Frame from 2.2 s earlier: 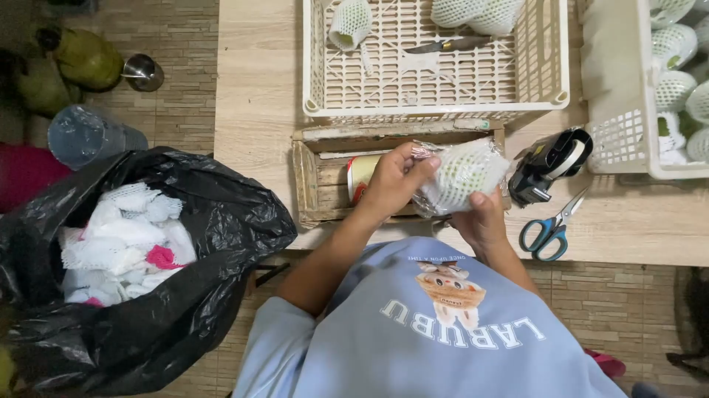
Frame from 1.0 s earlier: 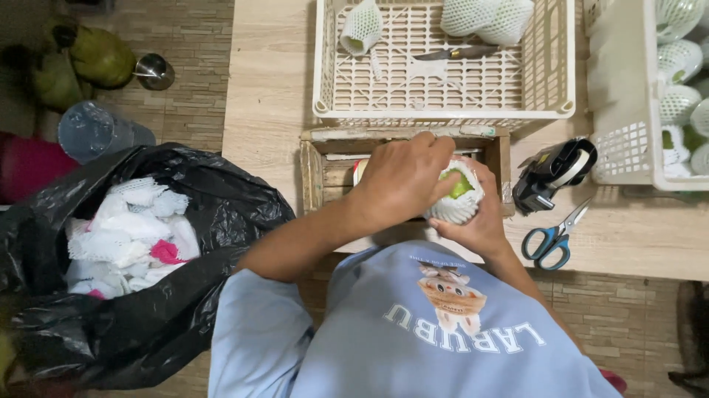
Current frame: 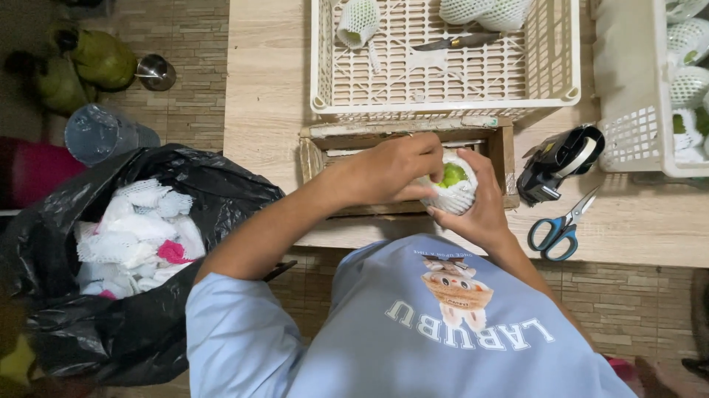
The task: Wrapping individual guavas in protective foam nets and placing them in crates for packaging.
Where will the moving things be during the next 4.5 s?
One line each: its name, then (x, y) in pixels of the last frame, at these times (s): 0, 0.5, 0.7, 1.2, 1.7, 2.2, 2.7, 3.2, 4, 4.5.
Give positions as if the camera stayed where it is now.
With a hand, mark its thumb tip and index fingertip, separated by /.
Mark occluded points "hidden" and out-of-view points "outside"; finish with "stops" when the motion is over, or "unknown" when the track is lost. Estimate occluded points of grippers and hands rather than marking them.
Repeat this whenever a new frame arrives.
guava in foam net and clear film: (451, 184) (448, 183) (445, 186) (443, 198) (439, 206) (437, 217) (440, 184) (442, 183) (433, 206) (464, 167)
left hand: (436, 192)/(432, 178) (439, 170)/(435, 165) (434, 166)/(435, 156) (435, 161)/(439, 158) (424, 182)/(432, 181) (448, 188)/(457, 187) (407, 130)/(418, 123) (444, 169)/(451, 163) (438, 186)/(446, 182) (440, 166)/(444, 167)
right hand: (431, 211)/(461, 151) (431, 210)/(464, 153) (430, 214)/(460, 161) (437, 232)/(452, 172) (435, 235)/(437, 176) (502, 216)/(433, 161) (472, 246)/(506, 140) (493, 146)/(447, 128) (462, 183)/(439, 143) (462, 201)/(479, 131)

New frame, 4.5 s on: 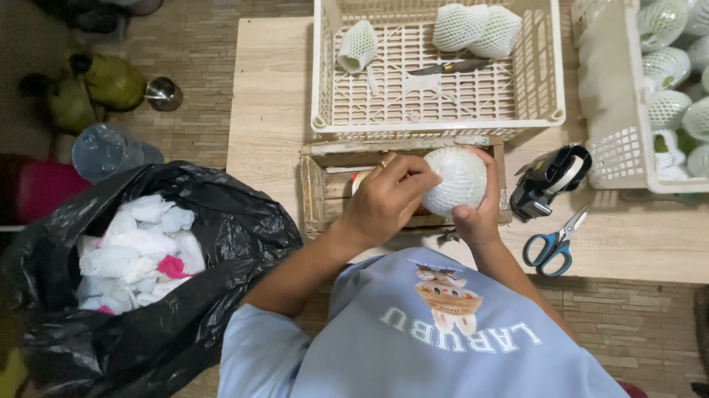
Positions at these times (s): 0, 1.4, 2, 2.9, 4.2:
guava in foam net and clear film: (454, 180) (615, 143) (614, 138) (534, 141) (513, 155)
left hand: (431, 179)/(434, 180) (607, 165)/(589, 145) (605, 161)/(589, 141) (538, 178)/(518, 101) (503, 177)/(493, 130)
right hand: (453, 213)/(469, 148) (548, 200)/(546, 205) (530, 218)/(517, 225) (541, 168)/(541, 193) (524, 192)/(566, 196)

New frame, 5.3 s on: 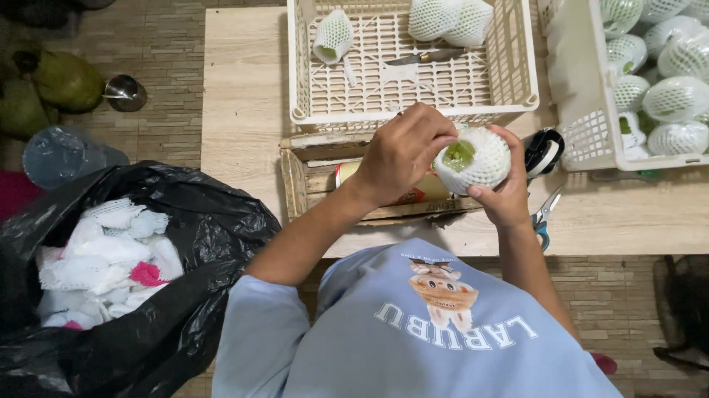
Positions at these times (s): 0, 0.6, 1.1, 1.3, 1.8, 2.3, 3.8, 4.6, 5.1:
guava in foam net and clear film: (474, 161) (479, 167) (470, 168) (464, 171) (460, 177) (447, 180) (446, 178) (417, 170) (427, 205)
left hand: (453, 136)/(453, 135) (477, 156)/(469, 150) (432, 158)/(438, 144) (440, 154)/(440, 153) (415, 165)/(425, 173) (403, 149)/(421, 148) (424, 173)/(436, 169) (392, 144)/(403, 143) (415, 183)/(430, 173)
right hand: (467, 189)/(498, 126) (441, 190)/(499, 148) (442, 194)/(500, 148) (436, 197)/(491, 146) (438, 208)/(486, 150) (431, 212)/(475, 157) (517, 187)/(440, 143) (462, 201)/(466, 164) (463, 149)/(414, 148)

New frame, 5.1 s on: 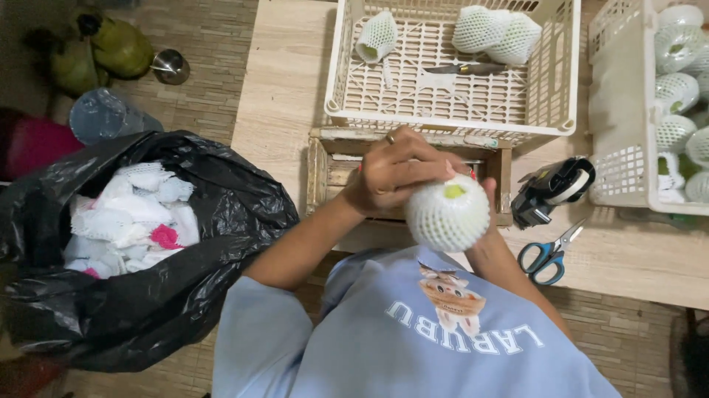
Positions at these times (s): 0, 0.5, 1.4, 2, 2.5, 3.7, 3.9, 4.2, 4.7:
guava in foam net and clear film: (448, 212) (456, 174) (620, 151) (600, 152) (610, 152) (586, 169) (575, 167) (561, 158) outside
left hand: (441, 185)/(457, 177) (437, 158)/(437, 150) (616, 164)/(601, 154) (597, 166)/(583, 157) (609, 162)/(586, 151) (600, 172)/(580, 134) (580, 167)/(567, 132) (548, 151)/(547, 121) (514, 101)/(514, 74)
right hand: (492, 163)/(442, 155) (439, 205)/(494, 155) (546, 214)/(542, 213) (533, 231)/(519, 237) (516, 237)/(511, 239) (596, 189)/(578, 211) (579, 192)/(582, 218) (570, 197)/(580, 207) outside

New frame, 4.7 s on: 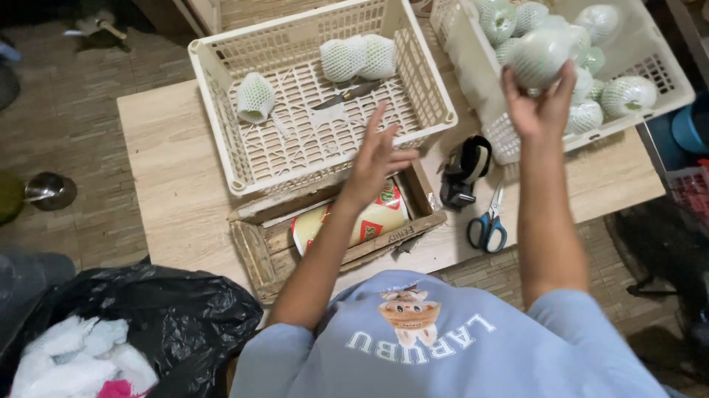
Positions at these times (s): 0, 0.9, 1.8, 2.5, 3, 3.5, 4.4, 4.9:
guava in foam net and clear film: (539, 59) (525, 47) (525, 47) (525, 47) (525, 47) (525, 47) (525, 47) hidden
guava in white foam net: (256, 97) (293, 95) (381, 172) (376, 189) (323, 194) (301, 208) (299, 214) (283, 209)
small knife: (347, 95) (347, 95) (347, 95) (347, 95) (348, 100) (356, 115) (601, 194) (596, 206)
left hand: (388, 133)/(381, 101) (300, 98)/(284, 75) (394, 220)/(349, 140) (399, 223)/(336, 170) (342, 210)/(290, 178) (315, 215)/(280, 201) (315, 225)/(283, 200) (274, 220)/(291, 196)
right hand: (570, 62)/(547, 61) (498, 94)/(491, 89) (386, 183)/(402, 136) (365, 190)/(359, 172) (355, 82)/(353, 83) (366, 110)/(370, 110) (603, 203)/(602, 202) (547, 144)/(547, 139)

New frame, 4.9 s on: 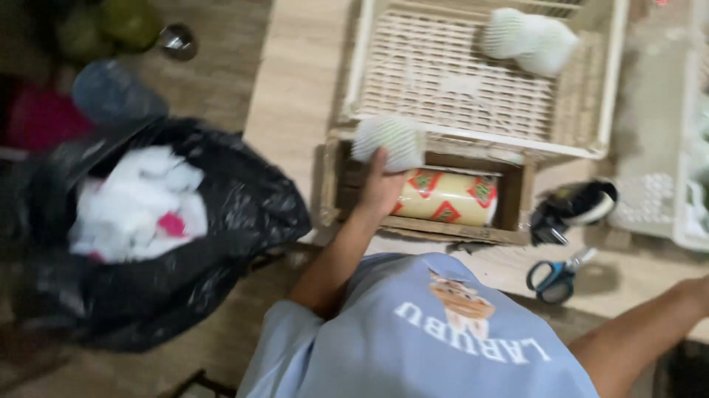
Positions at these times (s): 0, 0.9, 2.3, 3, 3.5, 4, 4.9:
guava in white foam net: (389, 143) (437, 162) (429, 149) (438, 161) (437, 167) (447, 168) (531, 164)
small knife: (701, 325) (683, 343) stops
left hand: (378, 147)/(400, 136) (431, 176)/(429, 149) (416, 145)/(423, 126) (425, 158)/(427, 139) (425, 163)/(426, 145) (435, 163)/(446, 146) (469, 167)/(481, 166)
right hand: (681, 234)/(686, 230) (434, 179)/(462, 151) (497, 171)/(502, 152) (692, 213)/(657, 228) unknown

